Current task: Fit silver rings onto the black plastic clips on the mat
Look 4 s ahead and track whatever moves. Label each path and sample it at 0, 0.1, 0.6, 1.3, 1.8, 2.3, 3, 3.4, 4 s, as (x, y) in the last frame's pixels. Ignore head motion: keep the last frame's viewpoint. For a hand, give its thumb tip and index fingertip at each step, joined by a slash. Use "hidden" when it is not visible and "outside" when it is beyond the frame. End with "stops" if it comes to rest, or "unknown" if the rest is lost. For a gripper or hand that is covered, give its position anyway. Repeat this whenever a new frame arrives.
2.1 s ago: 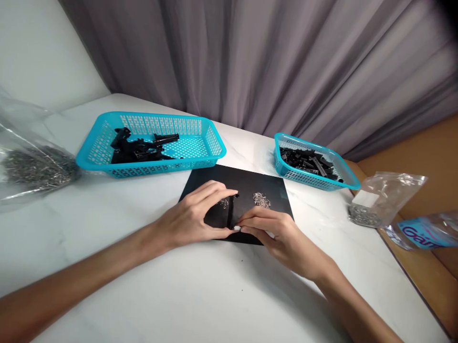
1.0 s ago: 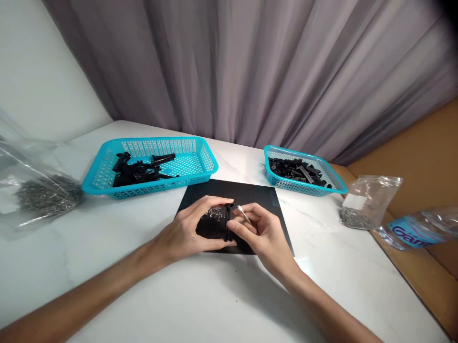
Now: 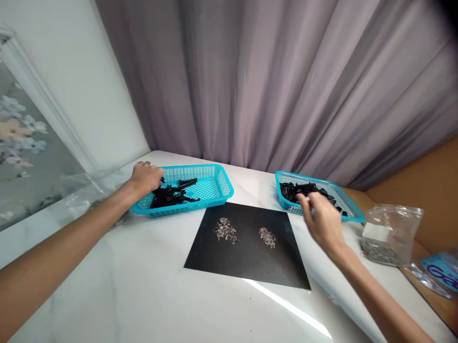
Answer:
black plastic clip: hidden (161, 179) (214, 184) (237, 216) (235, 219) (237, 226) (241, 226) (244, 227) (247, 232)
small white-tipped metal tool: (285, 217) (280, 222) (251, 248) (255, 246) (257, 245) (256, 248) (267, 237) (269, 235) (270, 235)
left hand: (176, 185)/(157, 181) (175, 181)/(155, 179) (224, 186)/(215, 183) (236, 206)/(243, 211) (244, 225)/(243, 221) (244, 222)/(244, 201) (242, 211)/(244, 223) (247, 222)/(242, 227) (251, 251)/(248, 215)
right hand: (299, 198)/(303, 208) (273, 218)/(276, 226) (253, 244)/(243, 244) (251, 249)/(245, 245) (253, 246)/(248, 249) (251, 249)/(250, 250) (260, 237)/(257, 240) (263, 234)/(258, 236) (263, 235)/(263, 239)

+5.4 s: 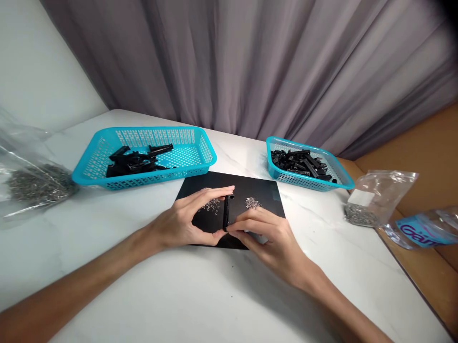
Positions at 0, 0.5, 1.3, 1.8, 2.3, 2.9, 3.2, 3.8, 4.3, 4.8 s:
black plastic clip: (226, 212) (229, 226) (227, 218) (227, 219) (230, 223) (232, 223) (232, 219) (226, 216) (226, 211) (218, 195)
small white-tipped metal tool: hidden hidden (252, 231) hidden hidden hidden (255, 224) (236, 233) (258, 211) (272, 221)
left hand: (222, 230)/(235, 191) (223, 233)/(240, 208) (222, 228)/(235, 197) (222, 226)/(235, 197) (223, 231)/(238, 202) (224, 230)/(241, 204) (227, 232)/(237, 199) (221, 226)/(235, 195) (221, 221)/(232, 192) (222, 210)/(219, 180)
right hand: (237, 232)/(226, 235) (229, 244)/(232, 246) (242, 235)/(234, 240) (246, 233)/(231, 240) (248, 240)/(233, 241) (233, 241)/(233, 245) (248, 236)/(241, 229) (251, 236)/(231, 229) (261, 215)/(256, 215) (269, 222)/(257, 217)

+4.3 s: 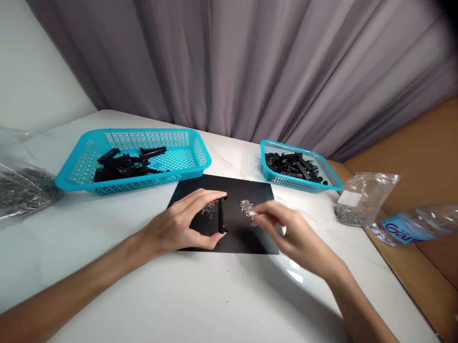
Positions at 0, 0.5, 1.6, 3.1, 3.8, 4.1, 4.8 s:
black plastic clip: (221, 215) (213, 199) (233, 222) (235, 225) (237, 230) stops
small white-tipped metal tool: (253, 214) (267, 224) (259, 215) (262, 212) (262, 216) (261, 217) (256, 221)
left hand: (216, 225)/(227, 196) (217, 214)/(214, 183) (228, 242)/(233, 202) (231, 242)/(241, 206) (232, 247)/(243, 209) stops
right hand: (257, 219)/(251, 218) (264, 225)/(252, 220) (252, 217)/(248, 220) stops

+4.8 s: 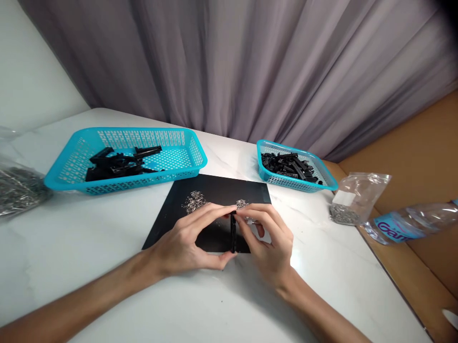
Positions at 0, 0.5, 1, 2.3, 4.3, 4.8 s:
small white-tipped metal tool: (251, 222) (250, 227) hidden (241, 218) (225, 241) (233, 227)
right hand: (245, 218)/(240, 217) (249, 223)/(239, 219) (243, 223)/(232, 219) (246, 221)/(240, 218) (222, 243)/(210, 228) (237, 225)/(227, 228)

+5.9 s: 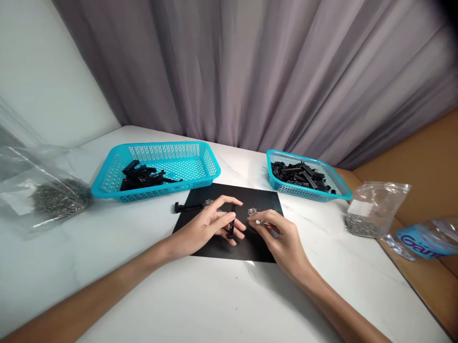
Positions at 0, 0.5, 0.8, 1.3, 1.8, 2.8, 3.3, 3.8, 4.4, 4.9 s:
black plastic clip: (232, 227) (233, 216) (230, 213) (234, 216) (236, 221) (239, 228) stops
small white-tipped metal tool: (259, 222) (258, 226) (258, 224) (260, 222) (261, 221) (259, 236) (256, 241) (258, 239) (248, 246) (247, 244)
left hand: (237, 215)/(241, 205) (240, 231)/(239, 201) (235, 224)/(235, 198) (239, 222)/(241, 220) (235, 210)/(238, 213) (243, 250)/(246, 209) (237, 249)/(246, 211) (238, 246)/(244, 209) (237, 242)/(246, 210) (238, 241)/(247, 211)
right hand: (255, 222)/(249, 223) (252, 225)/(250, 229) (250, 224)/(247, 229) (251, 223)/(248, 227) (251, 222)/(249, 226) (245, 240)/(244, 244) (245, 249)/(242, 253) (249, 244)/(245, 247) (257, 250)/(236, 243) (257, 246)/(244, 249)

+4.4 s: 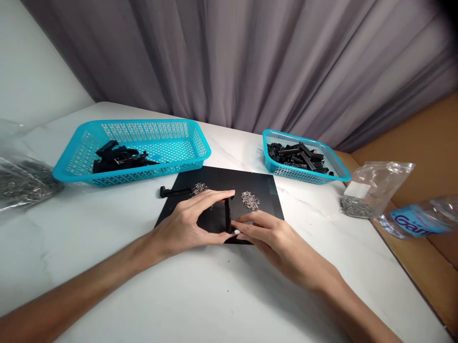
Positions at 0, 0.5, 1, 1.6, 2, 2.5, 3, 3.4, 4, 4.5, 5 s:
black plastic clip: (228, 215) (228, 215) (219, 199) (220, 201) (220, 202) (222, 204) (231, 206) (225, 199) (224, 201) (221, 195) (233, 218)
small white-tipped metal tool: (238, 232) (237, 229) (264, 218) (262, 206) (268, 196) (270, 197) (258, 204) (247, 209) (255, 212) (253, 211) (259, 206)
left hand: (227, 228)/(236, 194) (228, 227)/(237, 195) (225, 215)/(222, 182) (226, 218)/(223, 185) (227, 218)/(224, 185) (228, 220)/(227, 185) (236, 227)/(234, 187) (235, 215)/(227, 180) (235, 220)/(228, 181) (234, 213)/(221, 175) (237, 239)/(237, 199)
right hand: (247, 236)/(225, 229) (247, 231)/(234, 235) (264, 217)/(255, 214) (263, 205)/(259, 208) (262, 199)/(260, 199) (267, 198)/(266, 201) (255, 205)/(252, 206) (243, 210)/(236, 210) (242, 218)/(248, 191) (242, 216)/(240, 218) (257, 207)/(250, 208)

